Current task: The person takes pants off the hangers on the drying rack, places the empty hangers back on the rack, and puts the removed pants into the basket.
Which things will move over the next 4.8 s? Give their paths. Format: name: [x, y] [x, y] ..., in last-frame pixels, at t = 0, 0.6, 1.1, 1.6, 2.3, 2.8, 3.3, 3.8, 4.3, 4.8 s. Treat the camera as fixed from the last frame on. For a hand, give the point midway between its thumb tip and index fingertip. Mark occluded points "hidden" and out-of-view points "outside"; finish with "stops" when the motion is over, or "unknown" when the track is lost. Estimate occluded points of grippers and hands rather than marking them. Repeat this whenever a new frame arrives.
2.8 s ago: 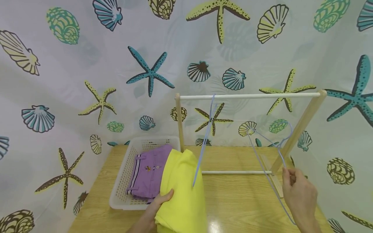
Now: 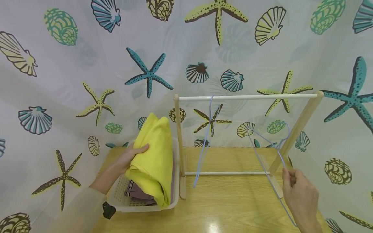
yellow pants: [153, 159] [159, 156] [160, 158] [159, 161] [155, 166] [153, 169] [152, 171] [151, 172] stops
left hand: [154, 144] [159, 142] [162, 146] [159, 151] [151, 157] [147, 160] [145, 162] [143, 165] [142, 167] [139, 166]

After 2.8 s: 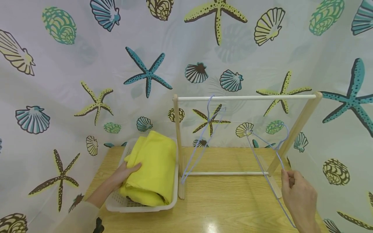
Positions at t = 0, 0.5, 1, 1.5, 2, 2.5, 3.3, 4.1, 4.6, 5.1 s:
left hand: [146, 160] [144, 162] [142, 165] [141, 167] [138, 166] [140, 156] [162, 162] [162, 166] [162, 169] [162, 171]

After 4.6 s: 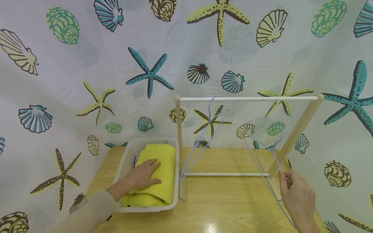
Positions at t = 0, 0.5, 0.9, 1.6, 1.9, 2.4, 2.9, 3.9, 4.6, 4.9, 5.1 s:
left hand: [163, 169] [162, 171] [163, 172] [164, 173] [162, 173] [153, 176] [152, 179] [157, 171] [173, 159] stops

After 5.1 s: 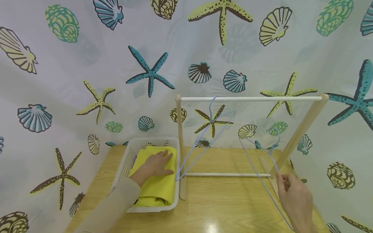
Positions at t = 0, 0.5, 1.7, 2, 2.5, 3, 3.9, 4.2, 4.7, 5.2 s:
light blue wire hanger: [269, 155] [267, 155] [270, 154] [268, 152] [268, 151] [269, 151] [271, 138] [273, 131] [275, 128] [274, 122]
left hand: [174, 161] [174, 161] [177, 156] [177, 154] [181, 149] stops
right hand: [275, 175] [274, 175] [278, 174] [276, 173] [275, 173] [276, 172] [281, 160] [284, 155] [285, 150] [283, 144]

